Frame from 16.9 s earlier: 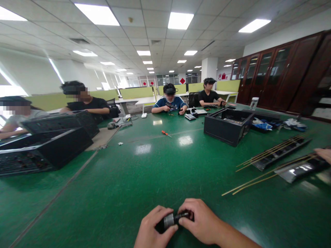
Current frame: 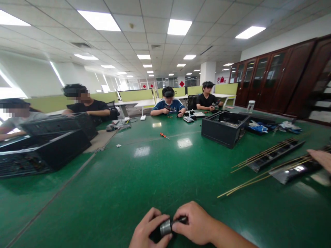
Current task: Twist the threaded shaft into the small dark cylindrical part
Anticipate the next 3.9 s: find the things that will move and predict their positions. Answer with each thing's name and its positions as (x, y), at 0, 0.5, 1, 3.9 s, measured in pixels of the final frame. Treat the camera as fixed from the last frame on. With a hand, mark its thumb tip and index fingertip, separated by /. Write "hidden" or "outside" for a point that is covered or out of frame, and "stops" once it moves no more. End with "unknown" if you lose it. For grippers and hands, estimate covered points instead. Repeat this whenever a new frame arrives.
right hand: (173, 229)/(172, 228) (174, 230)/(173, 228) (175, 228)/(174, 227) (180, 219)/(180, 219)

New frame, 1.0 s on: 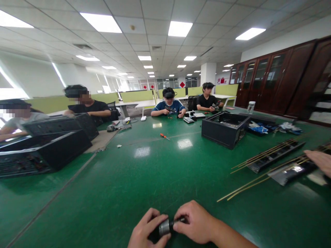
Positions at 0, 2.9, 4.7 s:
threaded metal shaft: (181, 220) (181, 213) (184, 208)
right hand: (175, 228)/(174, 227) (179, 219)/(180, 219) (180, 220)/(179, 217)

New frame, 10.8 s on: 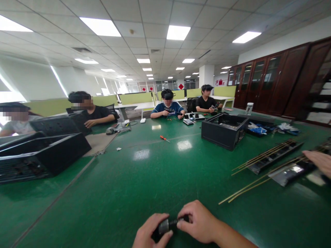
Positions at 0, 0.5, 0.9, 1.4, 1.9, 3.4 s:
threaded metal shaft: (182, 218) (182, 218) (181, 217) (182, 215) (182, 216) (185, 211)
right hand: (179, 227)/(178, 226) (180, 224)/(179, 224) (180, 223)/(179, 223) (181, 221)/(181, 222) (184, 221)/(183, 221) (182, 219)/(182, 217)

